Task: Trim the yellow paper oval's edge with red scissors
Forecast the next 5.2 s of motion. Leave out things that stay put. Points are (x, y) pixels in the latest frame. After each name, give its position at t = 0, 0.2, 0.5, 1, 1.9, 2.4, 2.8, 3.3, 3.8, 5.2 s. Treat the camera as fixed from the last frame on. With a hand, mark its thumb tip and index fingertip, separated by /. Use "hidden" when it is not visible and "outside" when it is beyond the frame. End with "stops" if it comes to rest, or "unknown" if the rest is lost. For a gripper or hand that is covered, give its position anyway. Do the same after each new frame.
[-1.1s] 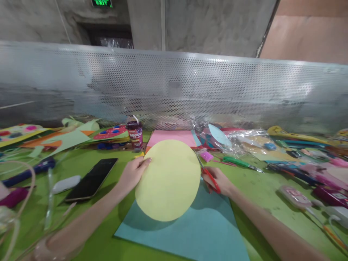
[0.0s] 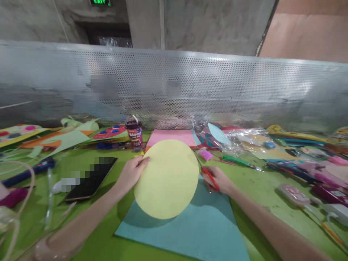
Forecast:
yellow paper oval: (166, 179) (166, 179) (167, 180) (167, 182) (166, 182) (167, 184) (167, 185) (166, 185) (167, 187) (166, 189)

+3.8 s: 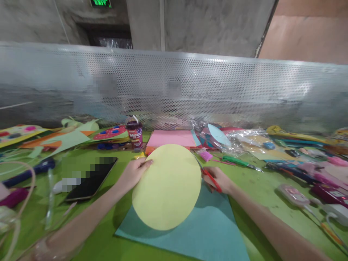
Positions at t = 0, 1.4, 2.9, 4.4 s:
yellow paper oval: (167, 187) (166, 189) (164, 196) (163, 202)
left hand: (153, 161)/(151, 168) (153, 162)/(153, 169) (155, 164)/(156, 169) (156, 167)/(155, 175)

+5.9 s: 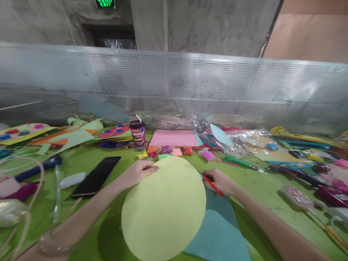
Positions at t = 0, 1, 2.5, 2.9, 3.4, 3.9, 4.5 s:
yellow paper oval: (164, 208) (163, 211) (162, 215) stops

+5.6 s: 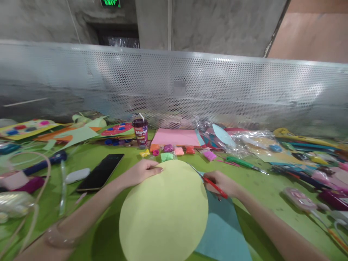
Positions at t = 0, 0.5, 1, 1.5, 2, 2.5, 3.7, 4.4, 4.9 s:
yellow paper oval: (164, 212) (163, 212) (163, 212) (166, 201) (167, 199) (167, 200) (168, 220) (174, 170) (174, 170)
red-handled scissors: (212, 185) (212, 185) (212, 183) (213, 180) (213, 181) (214, 181) (208, 170) (214, 167) (214, 170)
left hand: (164, 170)/(157, 176) (164, 170)/(156, 177) (163, 171)/(157, 178) (161, 163)/(161, 168) (160, 162)/(160, 167) (161, 163)/(161, 168) (168, 176)/(163, 183) (158, 157)/(157, 159) (157, 156)/(158, 158)
right hand: (208, 186)/(208, 189) (208, 186)/(211, 189) (207, 184)/(213, 187) (208, 182)/(210, 184) (208, 181)/(207, 185) (207, 182)/(208, 185) (202, 169)/(202, 177) (208, 169)/(213, 173) (211, 174)/(214, 175)

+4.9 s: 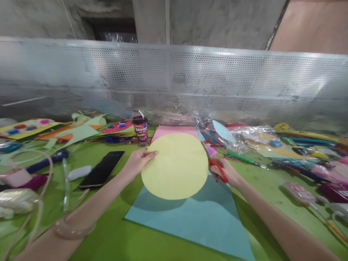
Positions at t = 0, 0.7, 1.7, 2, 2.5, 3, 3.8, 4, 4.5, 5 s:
yellow paper oval: (175, 166) (175, 168) (175, 169) (174, 169) (173, 167) (174, 162) (173, 158) stops
right hand: (212, 170)/(214, 170) (212, 170)/(212, 171) (210, 169)/(210, 171) (210, 168)/(211, 171) (212, 167)/(216, 170) (209, 167)/(211, 170) (206, 168)/(209, 172) stops

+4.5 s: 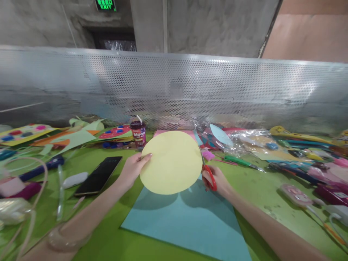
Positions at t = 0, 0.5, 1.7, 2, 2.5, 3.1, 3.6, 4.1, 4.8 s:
yellow paper oval: (171, 162) (170, 162) (171, 164) (171, 164) (177, 211) (178, 168) (174, 165) (173, 162) (172, 161)
red-handled scissors: (207, 172) (207, 172) (209, 172) (208, 172) (209, 167) (215, 162) (212, 171) stops
left hand: (151, 155)/(152, 157) (151, 155)/(152, 156) (152, 155)/(152, 158) (152, 155)/(152, 157) (166, 176)/(165, 180) (157, 160)/(157, 163) (153, 155)/(155, 158) (152, 154)/(154, 155) (152, 155)/(154, 153)
right hand: (202, 173)/(205, 177) (202, 173)/(206, 178) (203, 173)/(205, 176) (203, 172)/(206, 175) (202, 169)/(204, 173) (208, 160)/(209, 166) (207, 173)/(207, 173) stops

